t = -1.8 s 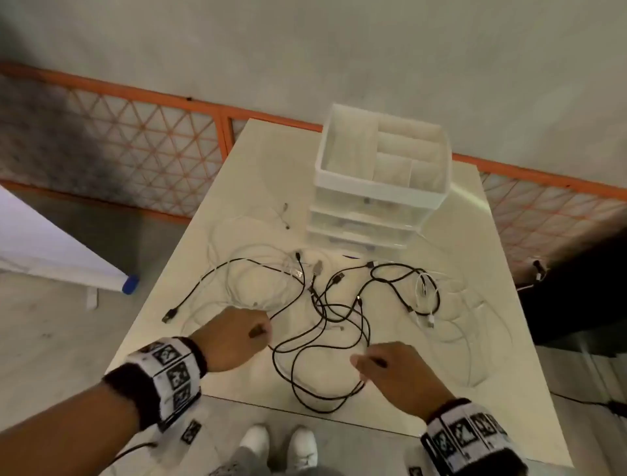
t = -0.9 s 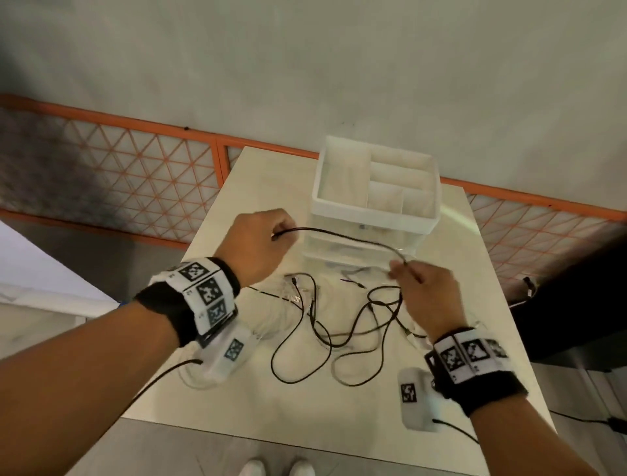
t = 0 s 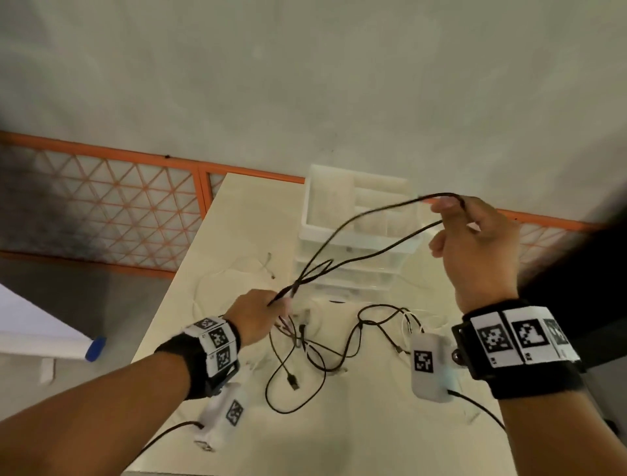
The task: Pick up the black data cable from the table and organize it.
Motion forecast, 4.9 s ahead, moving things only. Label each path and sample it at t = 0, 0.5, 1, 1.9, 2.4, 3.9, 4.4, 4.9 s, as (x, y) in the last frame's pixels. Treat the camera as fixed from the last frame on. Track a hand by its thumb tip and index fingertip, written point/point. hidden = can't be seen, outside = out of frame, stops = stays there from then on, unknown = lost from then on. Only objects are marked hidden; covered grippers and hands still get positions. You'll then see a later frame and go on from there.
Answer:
bunch of black data cables: (367, 236) (381, 201) (389, 231) (417, 198) (424, 193) (332, 331) (344, 278) (324, 280)
left hand: (289, 296)/(283, 318) (390, 236)/(381, 236) (353, 258)/(341, 269) (311, 266)/(307, 281) (423, 216)/(424, 223) (292, 292)/(296, 302) (262, 269)/(271, 277) (301, 243)/(313, 250)
right hand: (450, 198)/(434, 204) (400, 195)/(384, 191) (438, 203)/(429, 197) (517, 138)/(511, 141) (431, 175)/(429, 191) (335, 348)/(326, 348) (421, 252)/(426, 238) (321, 276)/(321, 282)

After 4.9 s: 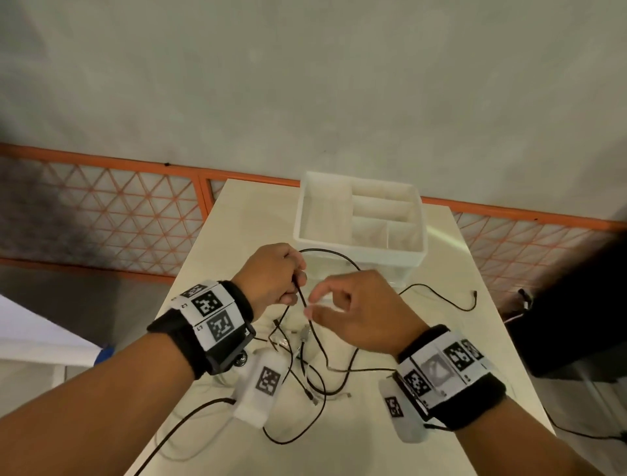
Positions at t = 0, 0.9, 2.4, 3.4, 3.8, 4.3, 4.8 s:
bunch of black data cables: (313, 304) (372, 274) (367, 266) (369, 262) (374, 260) (370, 285) (367, 247)
left hand: (291, 261)/(304, 269) (295, 293)/(301, 312) (335, 239)/(346, 249) (316, 264)/(317, 281) (311, 227)/(308, 246) (304, 251)/(302, 273) (339, 239)/(345, 261)
right hand: (309, 301)/(310, 307) (478, 188)/(469, 193) (383, 235)/(378, 233) (453, 192)/(463, 177) (447, 236)/(436, 241) (453, 242)/(455, 236) (388, 232)/(380, 234)

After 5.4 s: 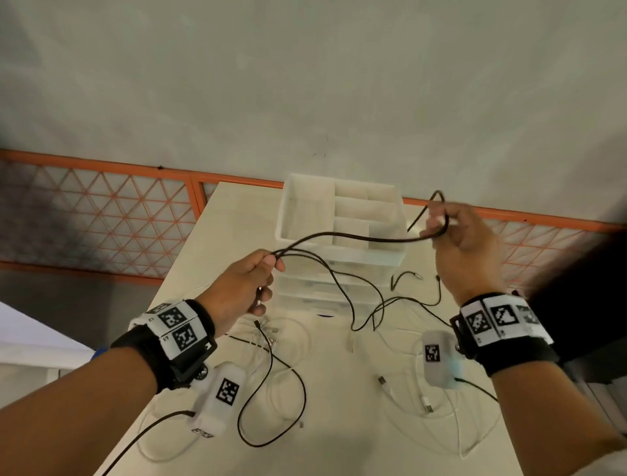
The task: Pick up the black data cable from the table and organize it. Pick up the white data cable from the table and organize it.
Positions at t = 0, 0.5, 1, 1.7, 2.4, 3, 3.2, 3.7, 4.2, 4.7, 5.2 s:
bunch of black data cables: (348, 255) (345, 282) (371, 313) (365, 311) (349, 316) (333, 296) (329, 303) (334, 311) (332, 299) (342, 310) (345, 310)
white data cable: (431, 407) (431, 407) (431, 407) (391, 370) (385, 272) (334, 273) (327, 282) (352, 259) (325, 290) (336, 288) (346, 265)
left hand: (273, 257)/(284, 272) (350, 281)/(315, 298) (298, 281)/(296, 306) (295, 287)/(301, 302) (295, 289)/(297, 310) (316, 259)/(319, 277) (321, 259)/(327, 275) (269, 281)/(276, 298) (296, 274)/(304, 293) (309, 286)/(313, 308) (293, 266)/(289, 288)
right hand: (435, 226)/(429, 215) (351, 284)/(368, 301) (432, 359)/(460, 333) (392, 357)/(378, 354) (451, 225)/(453, 229) (337, 266)/(334, 255) (326, 274)/(322, 271) (446, 206)/(437, 218) (347, 300)/(352, 258) (368, 267)/(364, 256) (349, 387)/(344, 371)

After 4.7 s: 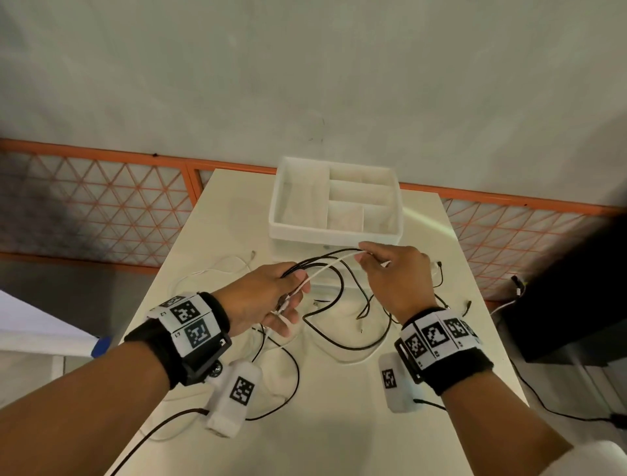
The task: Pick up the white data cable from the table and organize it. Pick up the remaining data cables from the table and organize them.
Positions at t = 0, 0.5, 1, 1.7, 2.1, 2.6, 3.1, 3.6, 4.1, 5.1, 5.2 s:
bunch of black data cables: (335, 292) (338, 292) (317, 270) (329, 264) (323, 250) (322, 284) (301, 298) (318, 300) (341, 329) (410, 316) (411, 311)
white data cable: (323, 267) (332, 244) (326, 241) (342, 206) (344, 208) (354, 247) (325, 278) (316, 306) (345, 318) (397, 289) (399, 283)
thin white data cable: (265, 354) (265, 354) (265, 354) (265, 354) (265, 354) (265, 354) (265, 354) (265, 354) (265, 354) (233, 320) (237, 322)
left hand: (302, 270)/(306, 291) (285, 249)/(282, 271) (299, 249)/(308, 262) (301, 214)/(303, 223) (266, 178)/(262, 202) (267, 214)/(271, 232) (311, 258)/(290, 282) (247, 301)/(227, 325) (229, 325)/(214, 319) (215, 294)/(218, 308) (237, 287)/(244, 296)
right hand: (362, 250)/(358, 239) (344, 369)/(340, 354) (329, 274)/(321, 283) (396, 291)/(398, 311) (423, 272)/(419, 286) (468, 211)/(470, 195) (308, 301)/(325, 229) (360, 321)/(363, 295) (295, 307)/(301, 337) (397, 257)/(403, 276) (399, 247)/(400, 274)

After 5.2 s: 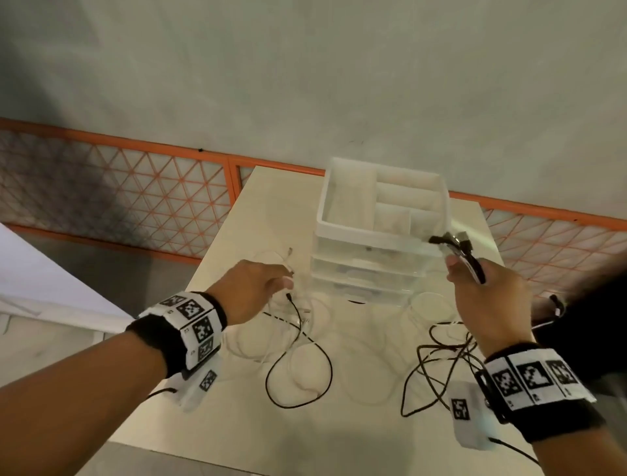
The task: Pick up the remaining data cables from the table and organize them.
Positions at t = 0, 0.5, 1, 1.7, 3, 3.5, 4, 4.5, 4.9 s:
bunch of black data cables: (460, 319) (459, 300) (433, 283) (443, 287) (375, 321) (397, 315) (393, 318) (360, 285) (380, 290)
white data cable: (451, 290) (455, 274) (428, 257) (440, 261) (372, 311) (392, 311) (386, 314) (353, 285) (373, 280)
thin white data cable: (284, 314) (317, 288) (382, 256) (403, 281) (348, 322) (347, 338) (333, 337) (330, 307) (347, 310)
left hand: (284, 280)/(289, 290) (303, 270)/(297, 281) (384, 258)/(382, 271) (396, 273)/(407, 274) (376, 262)/(377, 263) (312, 271)/(308, 274) (294, 332)/(289, 332) (328, 297)/(339, 304) (323, 319)/(325, 318)
right hand: (451, 254)/(450, 281) (451, 238)/(449, 254) (409, 228)/(407, 250) (429, 238)/(426, 248) (350, 304)/(347, 282) (381, 282)/(387, 304) (375, 297)/(378, 323) (336, 261)/(337, 287) (360, 262)/(355, 276)

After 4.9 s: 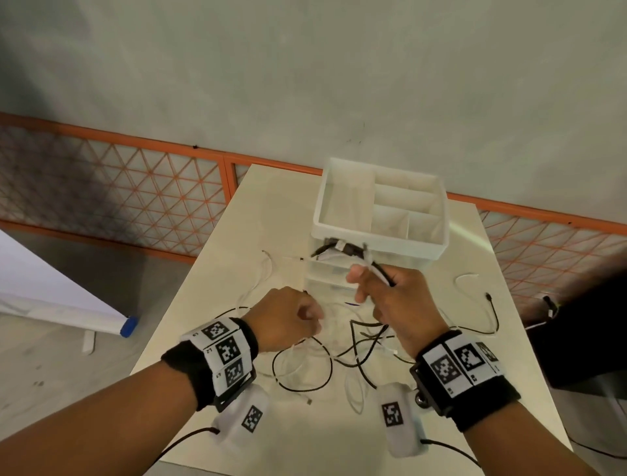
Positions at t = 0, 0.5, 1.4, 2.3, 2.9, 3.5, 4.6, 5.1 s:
bunch of black data cables: (377, 294) (385, 298) (374, 265) (401, 279) (386, 238) (392, 248) (404, 238) (458, 269)
white data cable: (370, 285) (380, 298) (379, 260) (396, 278) (409, 230) (416, 240) (404, 247) (464, 272)
thin white data cable: (343, 314) (344, 312) (368, 280) (383, 304) (394, 277) (401, 276) (404, 249) (463, 275)
left hand: (319, 323)/(320, 322) (404, 251)/(389, 217) (311, 274)/(322, 273) (391, 254)/(376, 271) (372, 153)/(386, 166) (375, 172)/(365, 205) (329, 240)/(319, 257) (402, 312)/(380, 326)
right hand: (357, 266)/(352, 280) (367, 277)/(358, 283) (437, 246)/(430, 242) (442, 201)/(426, 214) (515, 252)/(508, 269) (544, 219)/(530, 223) (478, 218)/(476, 225) (512, 179)/(506, 201)

